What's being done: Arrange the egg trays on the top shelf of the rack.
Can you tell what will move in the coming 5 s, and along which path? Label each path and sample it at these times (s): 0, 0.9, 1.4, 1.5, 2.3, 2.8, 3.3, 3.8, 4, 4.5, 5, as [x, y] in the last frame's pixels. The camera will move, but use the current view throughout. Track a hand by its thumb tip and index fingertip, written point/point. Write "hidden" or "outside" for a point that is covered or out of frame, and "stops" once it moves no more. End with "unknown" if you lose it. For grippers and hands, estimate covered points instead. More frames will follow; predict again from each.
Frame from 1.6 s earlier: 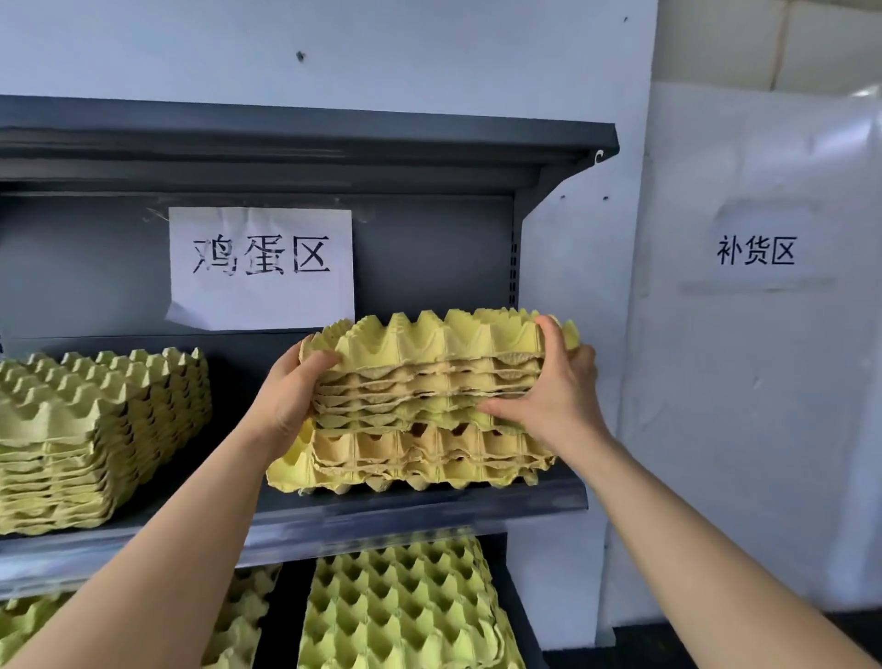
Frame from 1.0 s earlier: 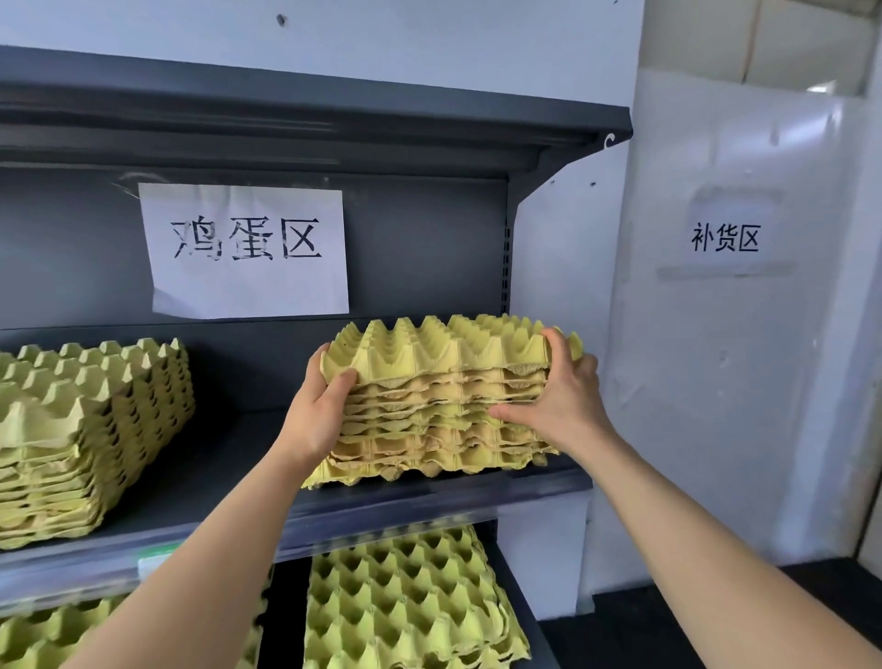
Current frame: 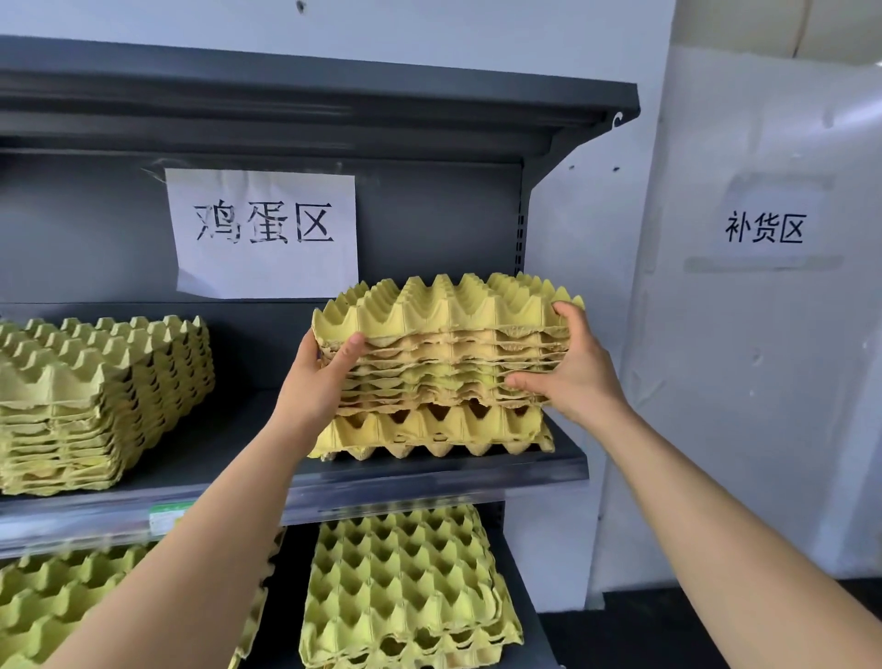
tall stack of yellow and tan egg trays: [444, 339] [417, 369] [418, 369] [419, 368] [440, 354] [440, 343] [441, 355] [481, 357] [493, 358] [511, 356] [521, 326]
left hand: [362, 330]/[346, 323] [349, 373]/[308, 348] [353, 380]/[324, 363] [352, 371]/[324, 356] [373, 366]/[334, 349] [366, 354]/[333, 335] [365, 348]/[326, 337] [565, 376]/[461, 326] [584, 383]/[473, 321] [576, 388]/[502, 328] [483, 376]/[421, 295]
right hand: [505, 378]/[552, 301] [480, 422]/[521, 332] [486, 419]/[534, 347] [488, 409]/[535, 341] [510, 392]/[550, 329] [503, 393]/[548, 325] [497, 412]/[563, 345] [570, 374]/[576, 313] [561, 399]/[572, 300] [555, 384]/[557, 299] [526, 371]/[541, 274]

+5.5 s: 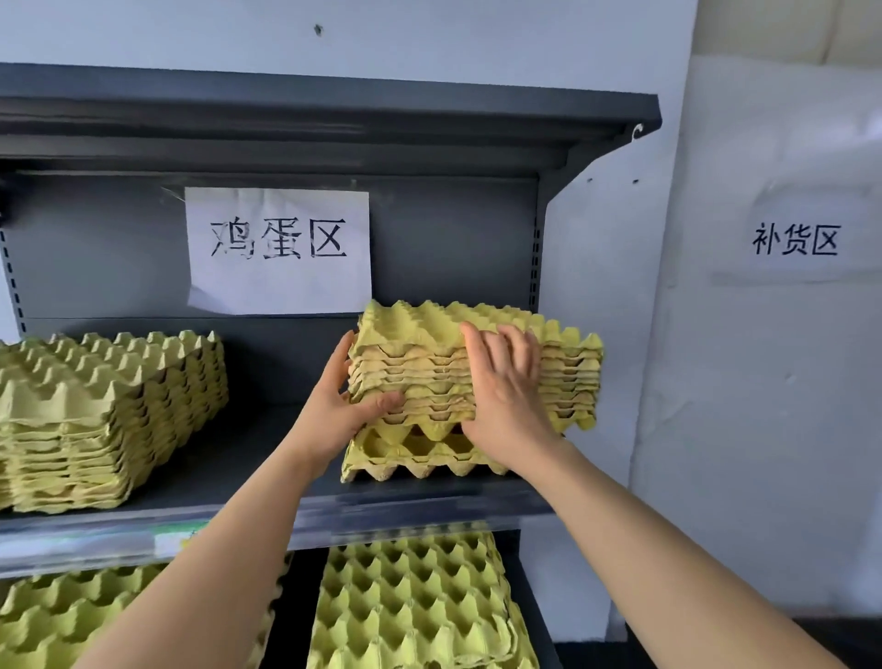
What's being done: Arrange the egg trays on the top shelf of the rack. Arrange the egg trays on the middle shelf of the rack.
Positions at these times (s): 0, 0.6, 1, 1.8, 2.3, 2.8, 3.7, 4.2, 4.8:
tall stack of yellow and tan egg trays: [469, 366] [460, 379] [451, 386] [445, 386] [442, 398] [450, 411] [429, 379] stops
left hand: [407, 401]/[369, 334] [388, 410]/[352, 352] [391, 406]/[347, 350] [395, 377]/[359, 370] [403, 324]/[382, 321] [399, 341]/[393, 340] [145, 349]/[158, 351] outside outside
right hand: [469, 413]/[463, 323] [456, 430]/[444, 346] [457, 402]/[488, 325] [506, 376]/[524, 354] [447, 329]/[452, 313] [431, 343]/[435, 329] [251, 357]/[277, 367] [97, 404]/[130, 374] [20, 543]/[36, 525]

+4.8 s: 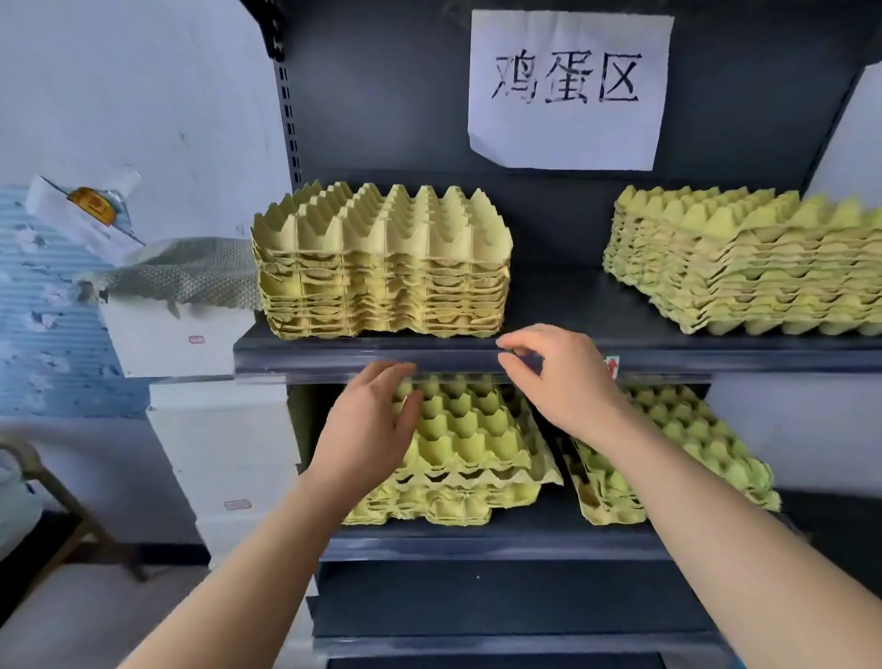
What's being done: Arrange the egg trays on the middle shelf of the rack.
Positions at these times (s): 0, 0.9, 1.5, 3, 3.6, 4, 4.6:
thin stack of yellow egg trays: [448, 428] [447, 415] [460, 415] [465, 429] [447, 448] [462, 444] [463, 427]
left hand: [418, 392]/[414, 365] [417, 455]/[399, 443] [417, 461]/[394, 459] [399, 477]/[386, 479] [447, 485]/[442, 490] [391, 470]/[391, 459] [388, 444]/[387, 422]
right hand: [504, 352]/[494, 341] [510, 444]/[512, 434] [534, 450]/[536, 447] [555, 455]/[566, 427] [522, 487]/[518, 474] [565, 431]/[603, 412] [534, 457]/[560, 457]

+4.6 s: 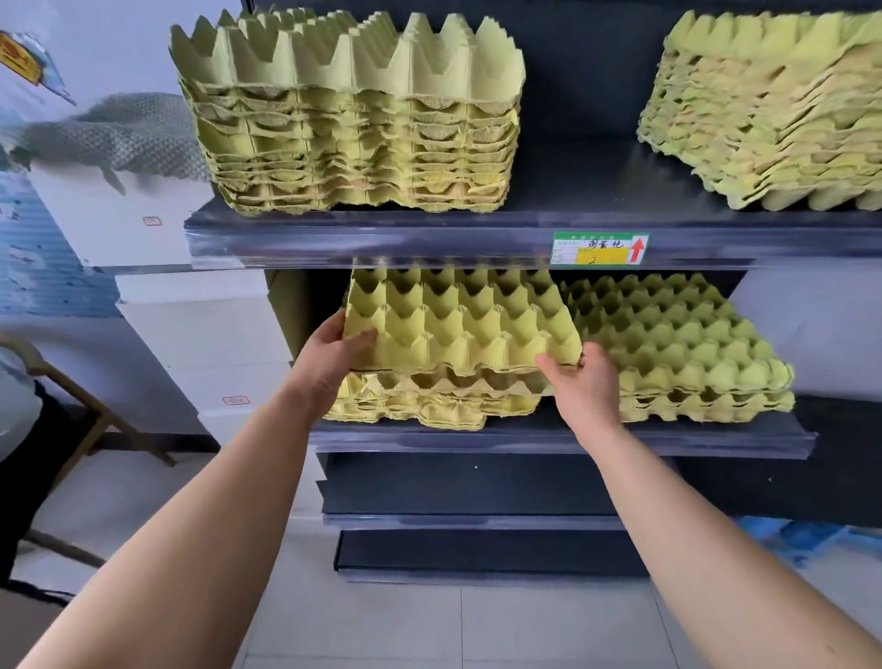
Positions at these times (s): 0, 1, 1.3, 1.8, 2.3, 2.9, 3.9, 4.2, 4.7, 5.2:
thin stack of yellow egg trays: [459, 320] [458, 327] [458, 318] [456, 329] [441, 340] [457, 319] [465, 318] [450, 317] [430, 310] [421, 315]
left hand: [375, 337]/[375, 315] [383, 365]/[359, 337] [374, 343]/[359, 320] [392, 342]/[379, 357] [403, 361]/[378, 337] [404, 357]/[385, 331] [399, 337]/[362, 343] [383, 341]/[361, 357] [355, 329]/[357, 358] [351, 338]/[349, 366]
right hand: [535, 352]/[564, 353] [540, 362]/[574, 362] [540, 353]/[584, 340] [541, 359]/[538, 357] [572, 320]/[601, 315] [547, 340]/[570, 333] [543, 348]/[565, 335] [531, 346]/[553, 332] [499, 336]/[520, 332] [494, 337]/[518, 333]

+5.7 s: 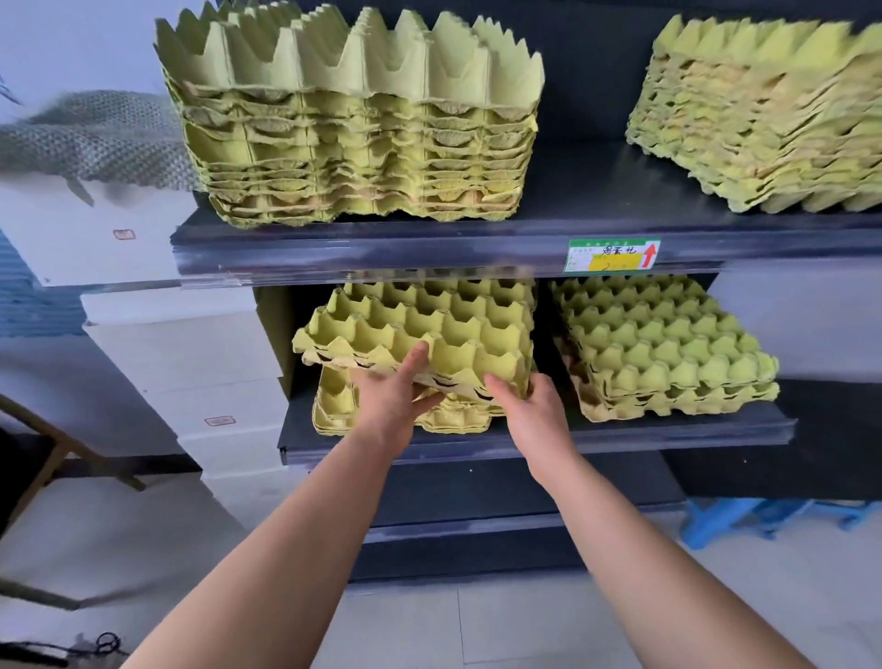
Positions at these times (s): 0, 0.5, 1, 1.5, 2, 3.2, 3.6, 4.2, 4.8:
thin stack of yellow egg trays: [427, 331] [440, 357] [449, 341] [423, 336] [420, 343] [444, 338] [435, 331] [407, 344] [408, 348]
left hand: [438, 339]/[408, 364] [358, 354]/[367, 354] [390, 373]/[377, 333] [335, 352]/[348, 336] [334, 369]/[335, 353] [367, 376]/[354, 370] [352, 373]/[363, 375] [320, 377]/[329, 387] [331, 385]/[326, 395]
right hand: [487, 376]/[503, 372] [534, 322]/[587, 320] [533, 341]/[577, 336] [494, 345]/[525, 352] [495, 348]/[516, 355] [523, 349]/[539, 356] [517, 338]/[524, 340] [470, 353]/[487, 360] [476, 368]/[499, 360]

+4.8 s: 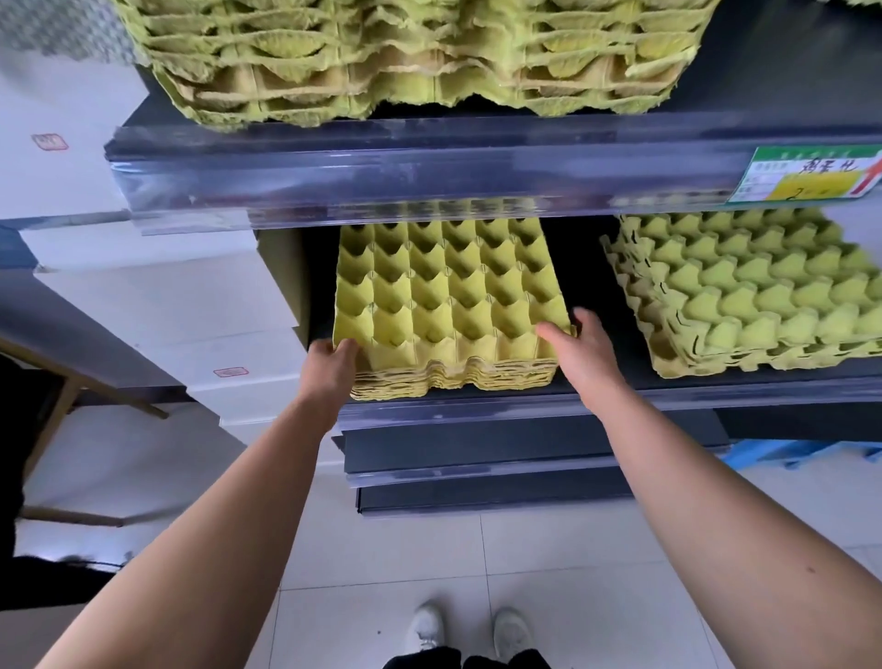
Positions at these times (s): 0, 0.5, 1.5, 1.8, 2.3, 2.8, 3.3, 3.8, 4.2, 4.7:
thin stack of yellow egg trays: [446, 290] [445, 292] [428, 294] stops
thin stack of yellow-green egg trays: [758, 283] [758, 283] [758, 283] [758, 283] [769, 273] [791, 277] [800, 277] [794, 272] [783, 282] [775, 292]
left hand: [359, 341]/[353, 350] [413, 317]/[365, 286] [551, 342]/[524, 321] [705, 336]/[665, 305] [744, 307]/[685, 312] [766, 308]/[708, 305] [764, 293]/[703, 282] [846, 295]/[755, 321] [837, 335]/[756, 323] [792, 345]/[771, 303]
right hand: [538, 320]/[561, 307] [496, 306]/[520, 271] [650, 339]/[651, 311] [835, 329]/[842, 305] [877, 311]/outside outside outside outside outside outside

